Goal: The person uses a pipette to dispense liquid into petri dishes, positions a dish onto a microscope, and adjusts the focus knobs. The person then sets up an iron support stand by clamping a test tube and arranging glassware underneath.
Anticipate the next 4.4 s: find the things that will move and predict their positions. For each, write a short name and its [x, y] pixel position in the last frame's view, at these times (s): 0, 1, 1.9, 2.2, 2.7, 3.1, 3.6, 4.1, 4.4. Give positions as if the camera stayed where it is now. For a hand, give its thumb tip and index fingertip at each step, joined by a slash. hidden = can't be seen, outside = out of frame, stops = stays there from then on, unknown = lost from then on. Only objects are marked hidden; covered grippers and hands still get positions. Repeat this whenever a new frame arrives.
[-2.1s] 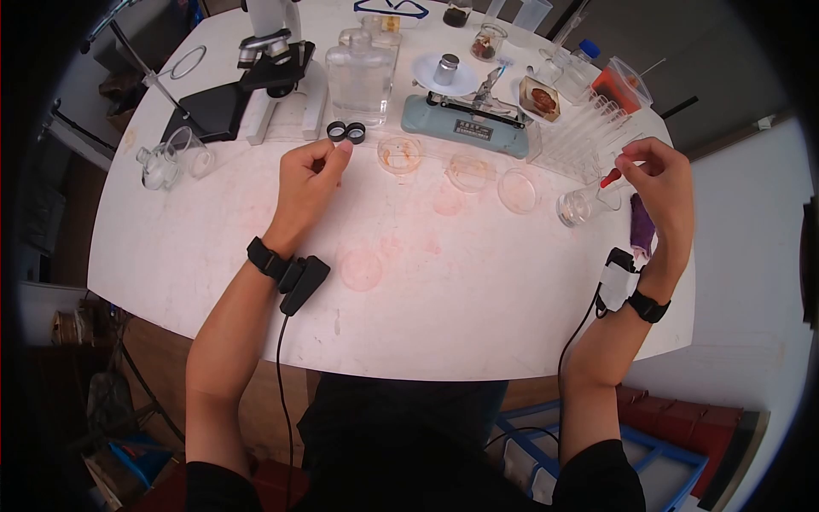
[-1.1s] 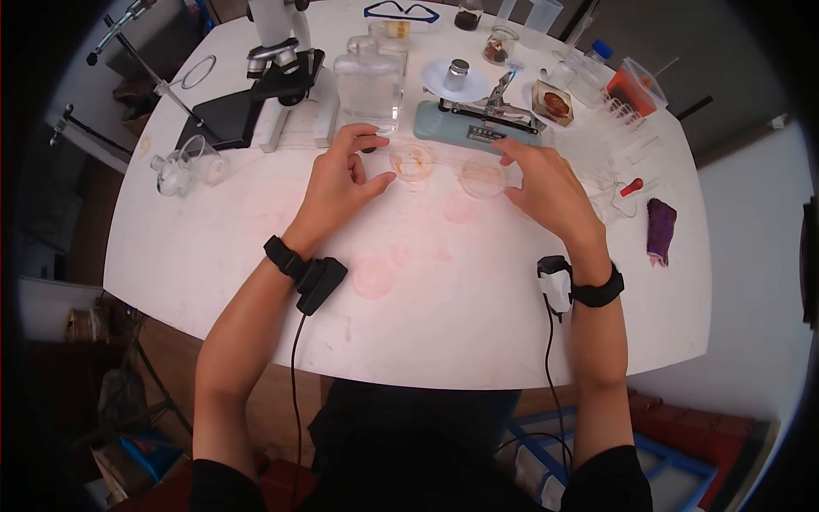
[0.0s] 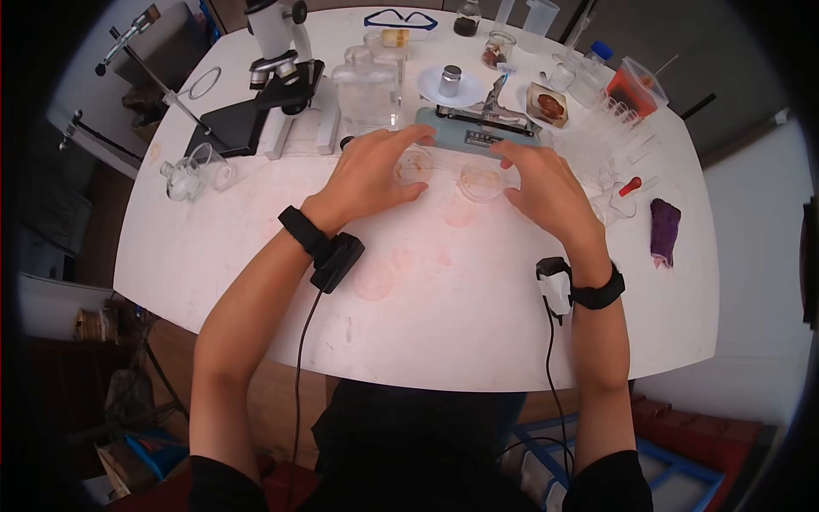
left hand: [415, 186]/[430, 134] [418, 179]/[440, 129] [418, 181]/[445, 126] [417, 186]/[443, 127] [414, 187]/[435, 124] stops

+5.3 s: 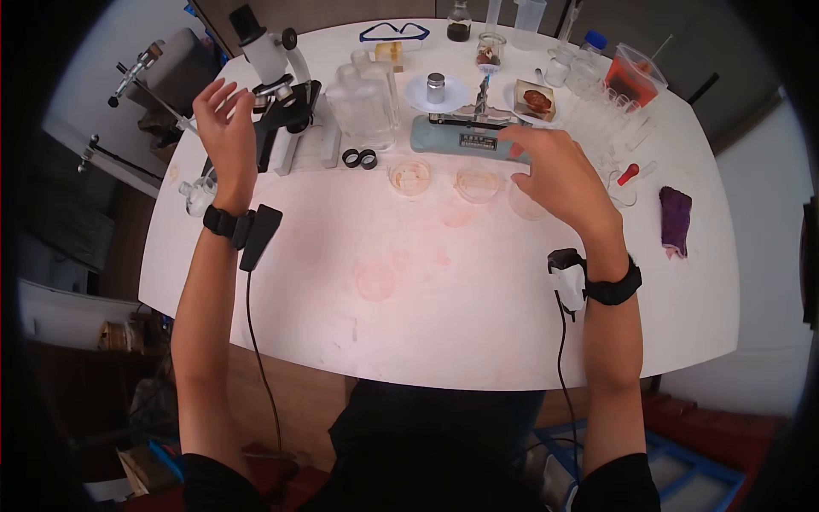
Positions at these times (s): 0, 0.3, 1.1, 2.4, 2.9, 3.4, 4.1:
white and black microscope: [287, 100] [287, 100] [285, 99] [248, 124] [321, 231] [429, 255] [459, 251]
left hand: [244, 90]/[228, 77] [270, 74]/[254, 64] [287, 62]/[290, 60] [242, 74]/[248, 50] [333, 203]/[320, 110] [475, 249]/[444, 144] [524, 253]/[487, 171]
right hand: [526, 172]/[508, 139] [534, 168]/[516, 138] [531, 169]/[516, 136] [540, 159]/[523, 128] [524, 170]/[509, 134] [515, 179]/[497, 144] [500, 196]/[482, 151]

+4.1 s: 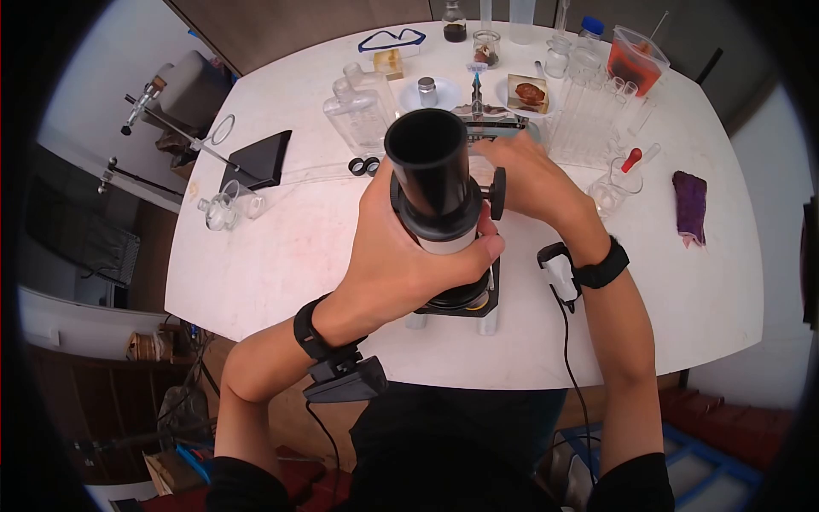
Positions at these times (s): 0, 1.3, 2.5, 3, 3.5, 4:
clear petri dish with faint stains: hidden hidden hidden [532, 281] [519, 284] [506, 281]
left hand: [501, 249]/[463, 171] [374, 200]/[389, 188] [375, 196]/[383, 196] [378, 195]/[383, 197] [363, 209]/[360, 162] [403, 183]/[405, 151]
right hand: [502, 193]/[480, 149] [479, 205]/[466, 155] [560, 254]/[553, 197] [546, 307]/[539, 220] [537, 308]/[527, 221] [521, 307]/[518, 223]

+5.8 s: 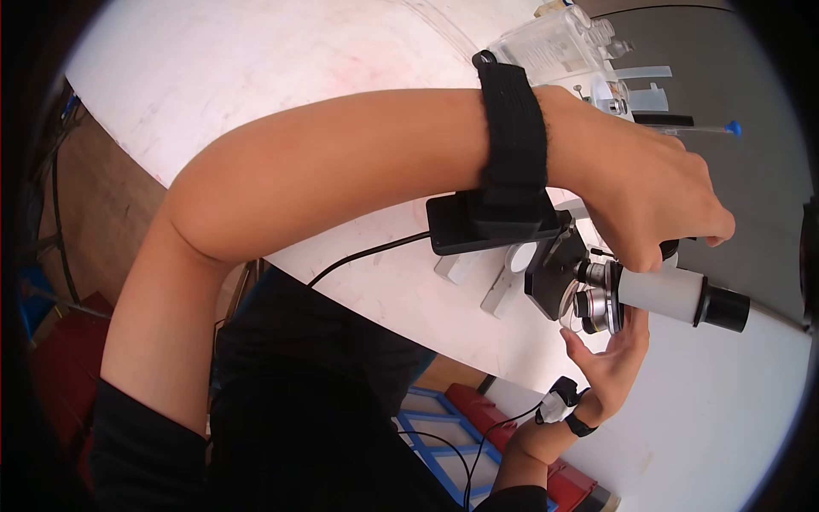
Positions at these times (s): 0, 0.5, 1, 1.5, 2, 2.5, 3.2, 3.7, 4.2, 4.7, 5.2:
clear petri dish with faint stains: [575, 307] [574, 306] [574, 305] [573, 304] [573, 301] [575, 296] [585, 285] [586, 277] stops
left hand: [667, 261]/[684, 226] [675, 258]/[680, 220] [665, 247]/[716, 233] [675, 258]/[682, 222] [666, 243]/[719, 231] [686, 252]/[689, 216] [675, 237]/[735, 226] [669, 235]/[719, 220] [676, 239]/[724, 224] stops
right hand: [566, 334]/[622, 274] [563, 334]/[618, 274] [564, 332]/[620, 272] [563, 331]/[617, 280] [560, 333]/[630, 274] [561, 331]/[628, 277] [570, 321]/[625, 282] [592, 318]/[647, 278] [594, 313]/[649, 275] [593, 311]/[647, 273] [599, 306]/[651, 273]

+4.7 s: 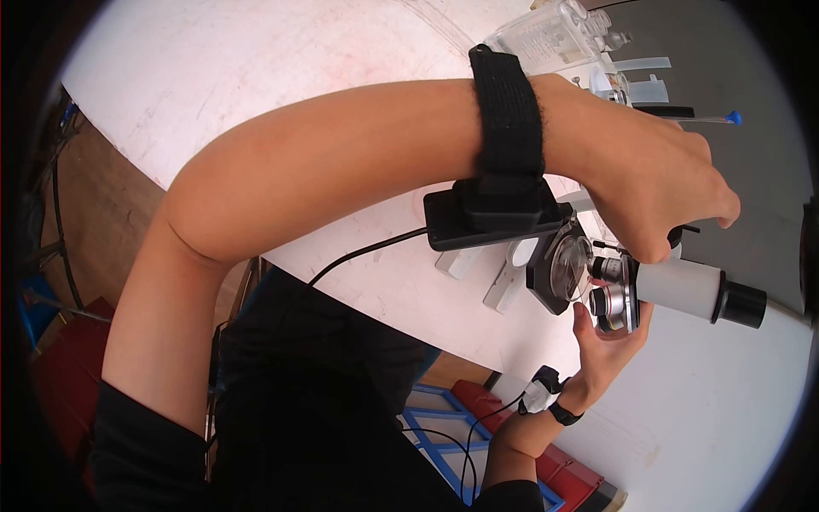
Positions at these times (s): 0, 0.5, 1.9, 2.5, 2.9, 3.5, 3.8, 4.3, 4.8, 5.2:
clear petri dish with faint stains: [571, 269] [572, 269] [575, 269] [575, 269] [575, 270] [579, 271] [591, 273] [611, 281] [616, 284] [617, 286]
left hand: [654, 231]/[712, 216] [655, 235]/[709, 218] [659, 239]/[706, 220] [662, 246]/[705, 221] [662, 246]/[705, 221] [670, 247]/[710, 219] [685, 253]/[718, 224] [704, 273]/[730, 241] [711, 284]/[732, 252] [712, 287]/[732, 254]
right hand: [577, 302]/[635, 266] [583, 298]/[638, 266] [584, 295]/[637, 267] [585, 297]/[638, 267] [584, 296]/[637, 268] [581, 305]/[643, 267] [586, 311]/[646, 272] [601, 319]/[650, 273] stops

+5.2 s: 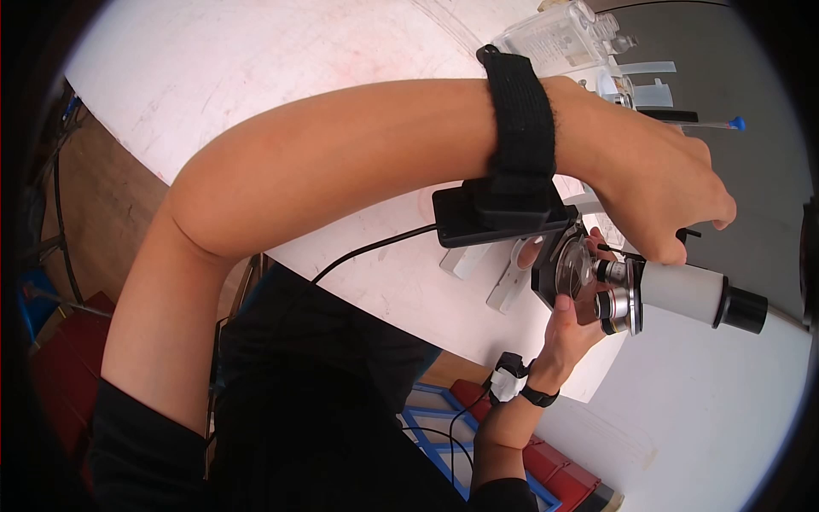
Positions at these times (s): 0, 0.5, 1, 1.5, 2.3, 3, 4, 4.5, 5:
clear petri dish with faint stains: [575, 268] [575, 267] [578, 267] [580, 267] [581, 267] [575, 272] [578, 290] [583, 300] hidden
right hand: [556, 295]/[615, 256] [556, 295]/[616, 256] [559, 296]/[616, 254] [557, 291]/[618, 252] [559, 291]/[617, 256] [558, 300]/[630, 259] [563, 308]/[634, 276] [573, 313]/[639, 288] [582, 289]/[636, 277]

